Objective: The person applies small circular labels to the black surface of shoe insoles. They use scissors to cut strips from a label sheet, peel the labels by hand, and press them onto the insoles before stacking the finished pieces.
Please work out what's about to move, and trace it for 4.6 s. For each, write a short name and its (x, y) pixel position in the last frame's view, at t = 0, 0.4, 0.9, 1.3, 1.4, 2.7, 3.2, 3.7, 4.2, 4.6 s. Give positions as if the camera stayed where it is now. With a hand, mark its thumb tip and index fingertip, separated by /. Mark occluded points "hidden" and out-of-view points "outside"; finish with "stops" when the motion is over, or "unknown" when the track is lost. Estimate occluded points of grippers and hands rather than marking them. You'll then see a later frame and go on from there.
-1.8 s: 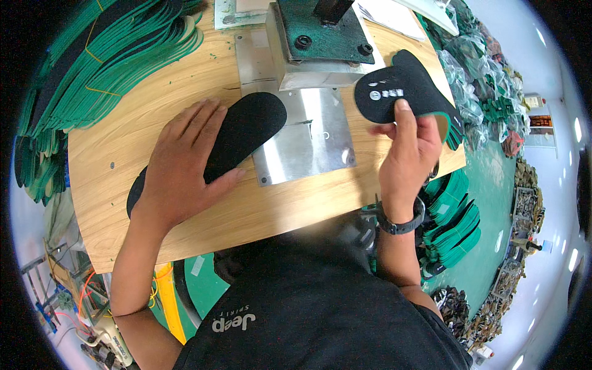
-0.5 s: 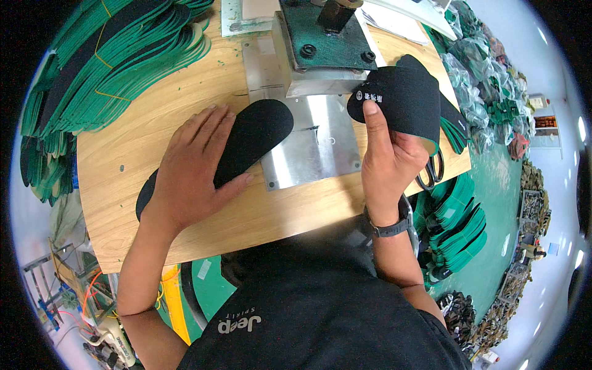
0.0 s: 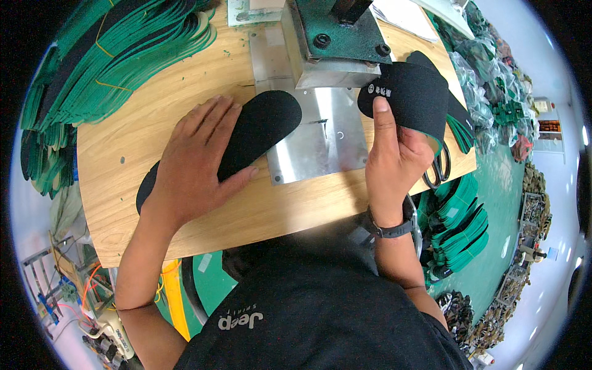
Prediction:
right hand: (376, 102)/(376, 107) (382, 102)/(380, 105) (405, 100)/(391, 103) (377, 104)/(377, 98) (376, 107)/(376, 105) (389, 92)/(372, 124) (392, 102)/(376, 138) (379, 100)/(379, 140) (376, 104)/(374, 131) (376, 113)/(377, 135)

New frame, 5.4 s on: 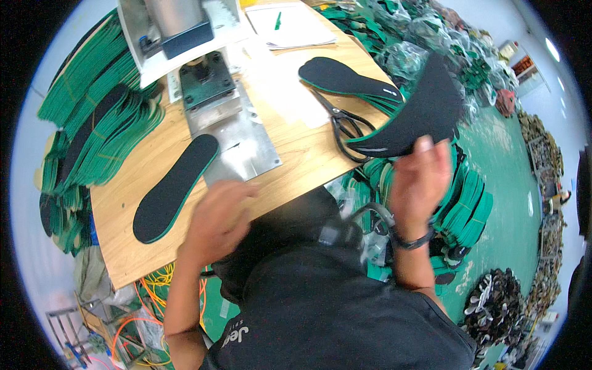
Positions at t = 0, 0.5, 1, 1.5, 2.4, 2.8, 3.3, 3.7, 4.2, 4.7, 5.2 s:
black insole with white logo: (427, 116) (353, 79) stops
small stack of black and green insoles: (176, 188) (178, 177) (200, 152) stops
black scissors: (342, 122) (342, 122) (342, 122) (342, 122) (373, 182) (344, 213) (340, 215) (348, 224) (335, 108) stops
clear strip of white labels: hidden hidden (285, 105) (275, 156) (269, 182) (276, 193) (291, 206) (284, 225) (343, 224) (271, 195) (236, 183)
left hand: (242, 212)/(247, 192) (184, 202)/(164, 171) (199, 173)/(189, 136) (267, 163)/(275, 172) (263, 176)/(268, 175) (272, 179)/(277, 185) (292, 191)/(292, 195) (288, 205)/(283, 207) (343, 228)/(344, 222) (236, 176)/(226, 151) (201, 167)/(191, 130)
right hand: (419, 136)/(421, 126) (382, 71)/(380, 59) (293, 123)/(291, 111) (319, 197)/(321, 188) (350, 210)/(366, 155) (352, 249)/(328, 197) (347, 250)/(323, 202) (349, 253)/(337, 213) (345, 134)/(349, 104) (278, 199)/(279, 201) (239, 168)/(245, 184)

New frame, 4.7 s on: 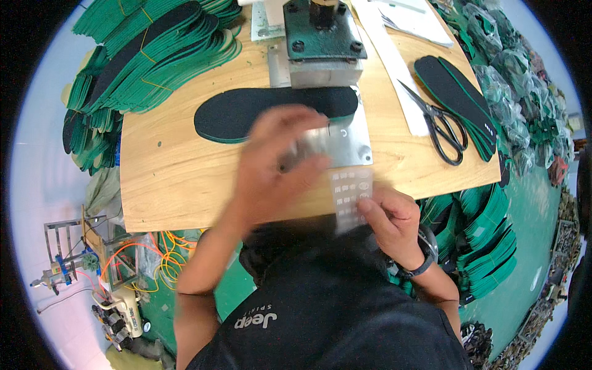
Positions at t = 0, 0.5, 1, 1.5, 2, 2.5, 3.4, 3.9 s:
clear strip of white labels: (352, 196) (314, 166) (329, 152) (328, 155) (332, 153) (329, 150) (328, 154) (324, 176)
left hand: (324, 164)/(319, 128) (271, 128)/(271, 81) (274, 128)/(272, 82) (267, 131)/(273, 85) (267, 132)/(274, 88) (264, 130)/(273, 93) (264, 131)/(271, 94) (271, 121)/(270, 93)
right hand: (358, 205)/(357, 206) (325, 152)/(325, 171) (336, 119)/(344, 142) (331, 123)/(343, 147) (336, 119)/(349, 144) (332, 114)/(345, 138) (332, 118)/(343, 142) (336, 154)/(339, 170)

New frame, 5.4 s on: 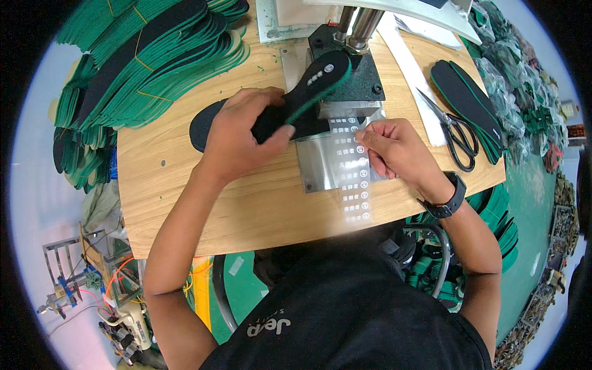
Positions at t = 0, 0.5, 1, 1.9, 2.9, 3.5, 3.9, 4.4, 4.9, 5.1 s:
clear strip of white labels: (352, 169) (343, 188) (347, 157) (347, 157) (400, 145) (386, 163) (347, 155) (345, 152) (340, 158) (341, 152)
left hand: (284, 126)/(278, 101) (269, 111)/(265, 106) (248, 99)/(254, 100) (292, 140)/(280, 94) (256, 110)/(265, 93) (252, 97)/(268, 90) (261, 104)/(269, 97) (261, 104)/(267, 97) (260, 102)/(268, 93) (255, 93)/(270, 88)
right hand: (357, 133)/(370, 156) (361, 191)/(363, 203) (352, 132)/(363, 150) (358, 135)/(365, 157) (403, 137)/(414, 138) (391, 145)/(399, 136) (356, 149)/(356, 148) (351, 142)/(351, 153) (348, 140)/(353, 159) (349, 135)/(355, 156)

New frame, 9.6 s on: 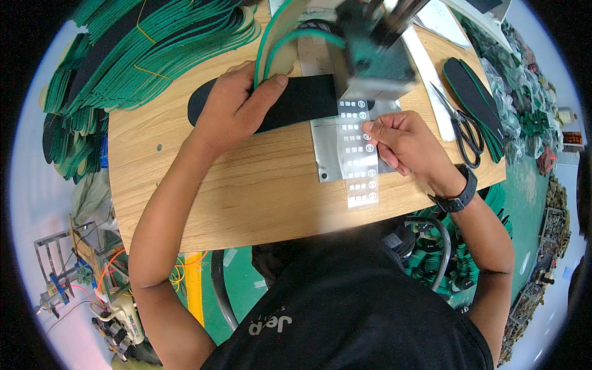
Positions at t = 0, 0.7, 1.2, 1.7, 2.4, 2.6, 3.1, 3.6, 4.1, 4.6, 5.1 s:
small stack of black and green insoles: (285, 103) (286, 102) (281, 100) (284, 101) (274, 136) (270, 137) (272, 138) (269, 137) (269, 137) (271, 137) (274, 138)
clear strip of white labels: (358, 146) (354, 143) (355, 150) (424, 159) (422, 133) stops
left hand: (282, 79)/(274, 82) (284, 90)/(275, 88) (293, 105)/(287, 73) (295, 120)/(294, 71) (281, 128)/(277, 108) (279, 128)/(279, 102) (269, 137)/(285, 103) (278, 117)/(269, 99) (282, 131)/(276, 102) (272, 141)/(289, 102) (270, 142)/(288, 102)
right hand: (366, 125)/(373, 148) (372, 128)/(376, 155) (373, 140)/(373, 160) (430, 142)/(431, 150) (333, 177)/(315, 164) (338, 173)/(324, 164) (350, 180)/(338, 171) (324, 170)/(312, 158) (345, 177)/(333, 167) (346, 184)/(337, 177) (337, 171)/(319, 160)

